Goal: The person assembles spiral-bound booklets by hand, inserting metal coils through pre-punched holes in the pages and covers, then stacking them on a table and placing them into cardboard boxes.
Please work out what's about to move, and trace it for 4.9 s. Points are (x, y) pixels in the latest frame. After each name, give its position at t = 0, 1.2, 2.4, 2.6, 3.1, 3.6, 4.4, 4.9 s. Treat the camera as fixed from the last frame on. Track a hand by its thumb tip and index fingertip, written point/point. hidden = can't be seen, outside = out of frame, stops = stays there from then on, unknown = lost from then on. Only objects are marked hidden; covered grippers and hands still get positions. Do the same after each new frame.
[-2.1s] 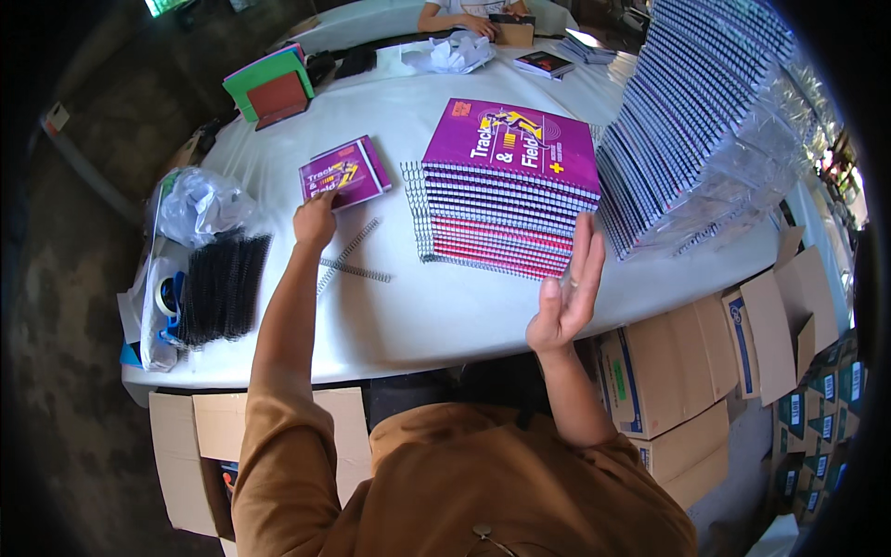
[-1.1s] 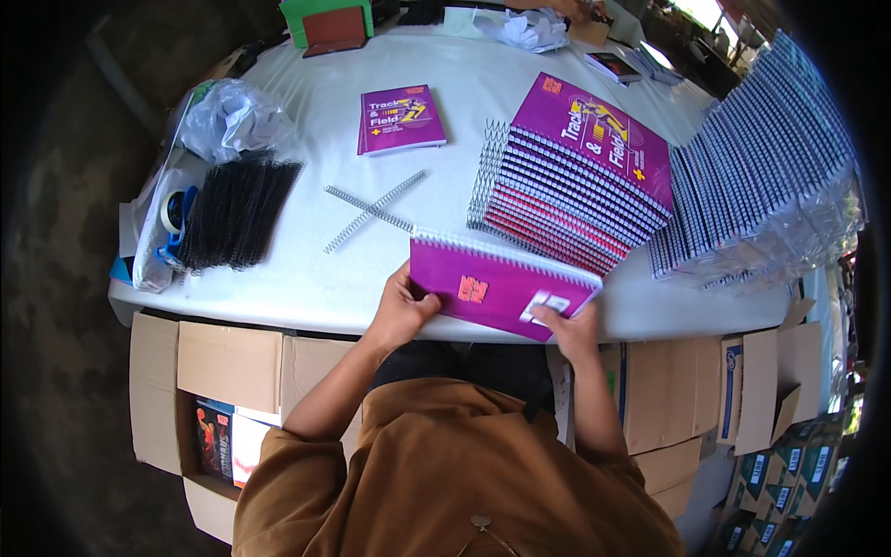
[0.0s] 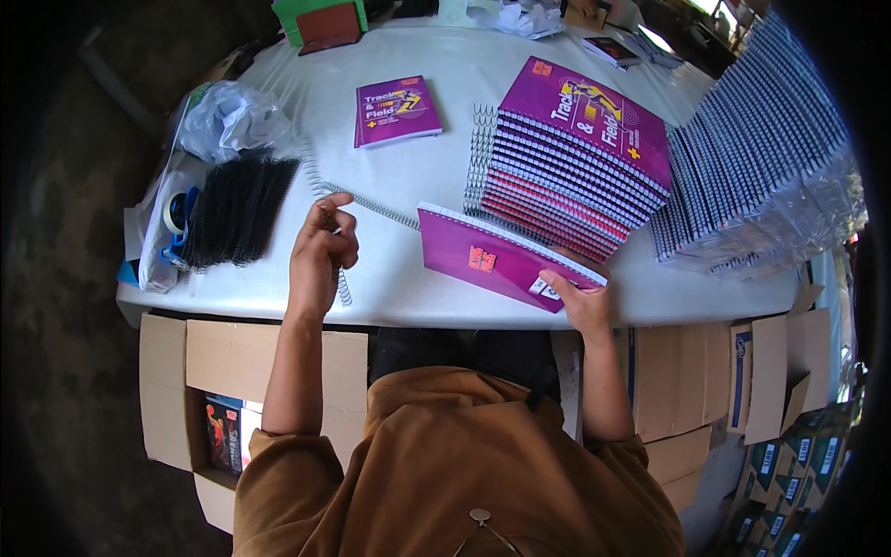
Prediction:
purple Track & Field booklet: (504, 260) (500, 268) (469, 284) (466, 287) (456, 293) (454, 315) (442, 295) (441, 274)
black spiral binding coil: (324, 223) (351, 243) (341, 214) (340, 221) (342, 228) (328, 253) (373, 240) (403, 228)
left hand: (327, 212)/(348, 200) (403, 207)/(397, 220) (393, 234)/(387, 222) (390, 252)/(387, 220) (417, 326)/(374, 246) (440, 363)/(413, 296) (438, 356)/(405, 290) (477, 367)/(466, 294)
right hand: (544, 275)/(545, 251) (541, 281)/(538, 260) (515, 299)/(504, 275) (510, 301)/(503, 277) (497, 307)/(492, 287) (478, 319)/(473, 297) (481, 311)/(475, 286) (475, 309)/(475, 275)

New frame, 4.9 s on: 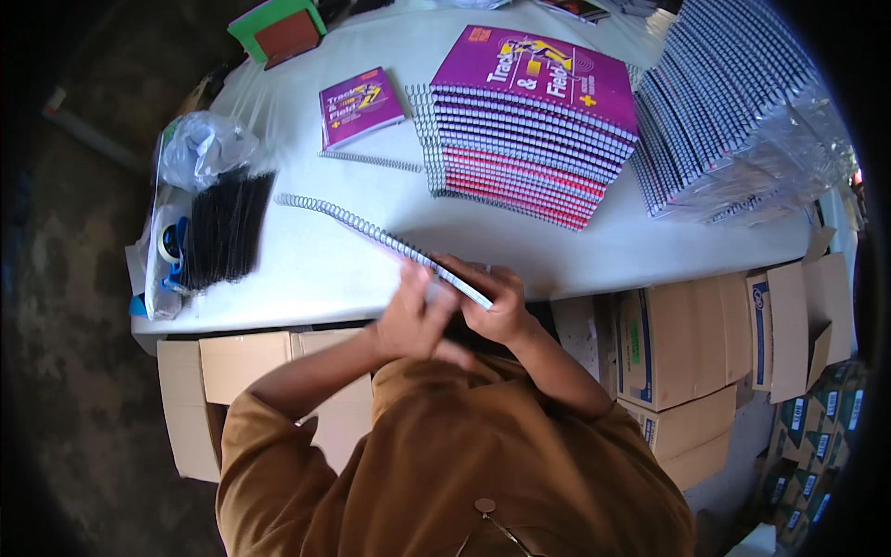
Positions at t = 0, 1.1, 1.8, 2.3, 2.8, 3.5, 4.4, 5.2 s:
purple Track & Field booklet: (406, 263) (379, 273) outside (549, 72) (541, 69) stops
purple Track & Field booklet: (361, 107) (361, 107) (361, 107) (361, 107) (355, 103) (434, 239) (499, 232) (489, 242)
black spiral binding coil: (361, 224) (385, 245) outside (567, 42) (557, 33) stops
black spiral binding coil: (370, 160) (370, 160) (370, 160) (370, 160) (370, 160) (370, 160) (341, 223) (337, 237)
left hand: (457, 352)/(427, 280) (464, 277)/(478, 253) (498, 38)/(501, 12) (446, 50)/(434, 60) (333, 138)/(340, 125) (356, 254)/(353, 221) (376, 172)/(384, 195) (386, 186)/(382, 209)
right hand: (449, 293)/(436, 259) (439, 284)/(437, 269) (621, 103)/(668, 95) (628, 117)/(633, 106) (580, 195)/(616, 152) (478, 255)/(478, 246) (540, 237)/(539, 215) (534, 255)/(529, 230)

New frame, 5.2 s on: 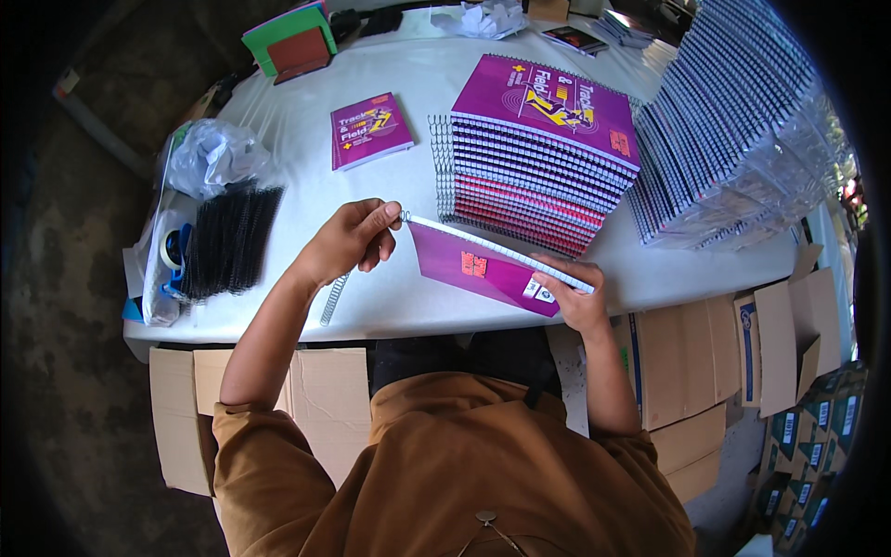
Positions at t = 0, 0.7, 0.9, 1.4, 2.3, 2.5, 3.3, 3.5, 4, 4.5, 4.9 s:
purple Track & Field booklet: (493, 266) (493, 263) (493, 264) (495, 259) (491, 269) (488, 275) (465, 286) (453, 298) (442, 301) (437, 317) (438, 313)
black spiral binding coil: (349, 255) (355, 259) (365, 247) (355, 257) (343, 227) (352, 220) (349, 234) (338, 246) (343, 254) (317, 258) (346, 270)
left hand: (401, 208)/(394, 230) (342, 217)/(360, 202) (354, 268)/(383, 247) (396, 224)/(399, 239) (402, 232)/(407, 209) (404, 238)/(404, 220) (425, 308)/(384, 225) (401, 285)/(311, 212) (417, 335)/(361, 260) (418, 347)/(340, 277) (444, 376)/(404, 295)
right hand: (536, 278)/(532, 255) (538, 274)/(533, 252) (538, 273)/(533, 251) (538, 270)/(538, 245) (533, 278)/(530, 256) (530, 282)/(525, 262) (515, 293)/(502, 274) (501, 305)/(487, 287) (493, 308)/(482, 288) (474, 321)/(466, 297) (469, 320)/(462, 297)

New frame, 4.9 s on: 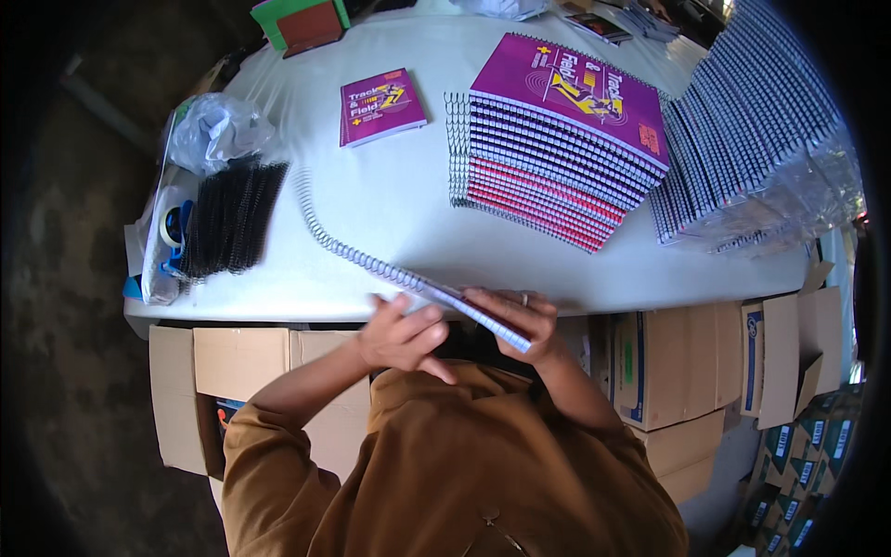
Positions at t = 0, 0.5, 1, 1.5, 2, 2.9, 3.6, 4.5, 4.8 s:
purple Track & Field booklet: (445, 304) (426, 300) (420, 296) (413, 270) (394, 279) (576, 81) stops
purple Track & Field booklet: (380, 107) (380, 107) (380, 107) (380, 107) (380, 107) (380, 107) (378, 108) (440, 262) (444, 262)
black spiral binding coil: (351, 253) (351, 242) (376, 265) (389, 240) (398, 257) (570, 114) (559, 118) stops
left hand: (448, 367)/(411, 282) (465, 352)/(425, 279) (473, 346)/(414, 225) (463, 372)/(457, 285) (472, 301)/(489, 280) (490, 70)/(478, 63) (357, 150)/(364, 132) (392, 269)/(388, 255) (396, 269)/(396, 253)
right hand: (477, 312)/(471, 287) (461, 304)/(453, 280) (451, 303)/(435, 279) (444, 300)/(439, 259) (446, 302)/(447, 285) (647, 147)/(652, 122) (515, 264)/(543, 220) (485, 279)/(482, 265) (482, 275)/(480, 250)

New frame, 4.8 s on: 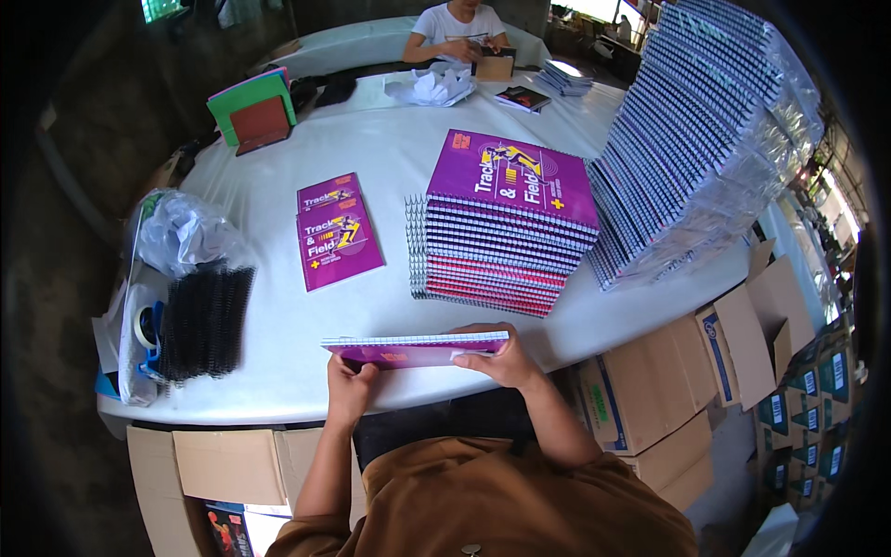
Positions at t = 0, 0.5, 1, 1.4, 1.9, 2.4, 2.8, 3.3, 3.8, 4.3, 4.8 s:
purple Track & Field booklet: (416, 351) (422, 346) (423, 342) (426, 337) (424, 338) (423, 346) (420, 352) (415, 365) (396, 386) (406, 391) (406, 395)
black spiral binding coil: hidden hidden (225, 316) (294, 361) (292, 355) (284, 346) (280, 348) (291, 349) (283, 350) (296, 363) (318, 367)
left hand: (370, 363)/(367, 349) (251, 310)/(235, 308) (230, 300)/(219, 303) (314, 320)/(325, 335) (325, 314)/(330, 341) (332, 327)/(324, 320) (335, 350)/(330, 331) (341, 354)/(334, 339) (373, 396)/(292, 345) (359, 402)/(252, 357) (418, 425)/(344, 371)
right hand: (452, 357)/(447, 335) (462, 346)/(450, 323) (467, 346)/(458, 326) (466, 339)/(458, 320) (466, 340)/(458, 319) (465, 348)/(455, 329) (462, 351)/(448, 336) (460, 360)/(443, 347) (446, 385)/(429, 373) (442, 391)/(429, 378) (439, 390)/(426, 378)

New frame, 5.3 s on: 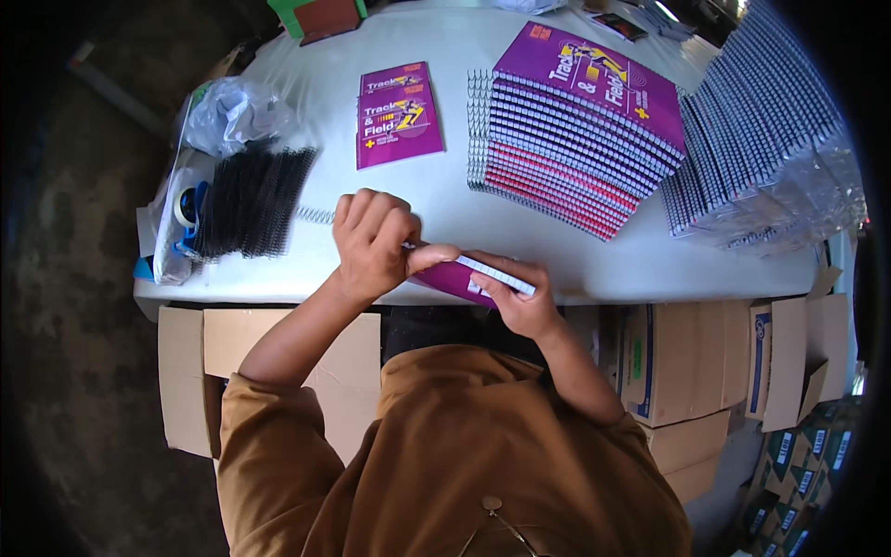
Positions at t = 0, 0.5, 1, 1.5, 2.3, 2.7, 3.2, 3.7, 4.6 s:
purple Track & Field booklet: (452, 274) (431, 281) (426, 264) (426, 266) (443, 276) (437, 278) (426, 269) (419, 251) (406, 253)
black spiral binding coil: (355, 227) (345, 239) (368, 226) (367, 221) (366, 215) (360, 218) (374, 224) (384, 210) (396, 221)
left hand: (441, 255)/(403, 216) (447, 312)/(374, 204) (462, 338)/(424, 255) (472, 335)/(423, 243) (443, 254)/(446, 236) (443, 269)/(449, 253) (464, 340)/(446, 254) (488, 366)/(475, 264) (494, 361)/(459, 257)
right hand: (478, 275)/(467, 250) (470, 288)/(451, 270) (471, 284)/(458, 259) (468, 281)/(459, 256) (472, 270)/(465, 246) (472, 276)/(463, 252) (472, 280)/(461, 255) (463, 280)/(458, 247) (454, 286)/(453, 250)

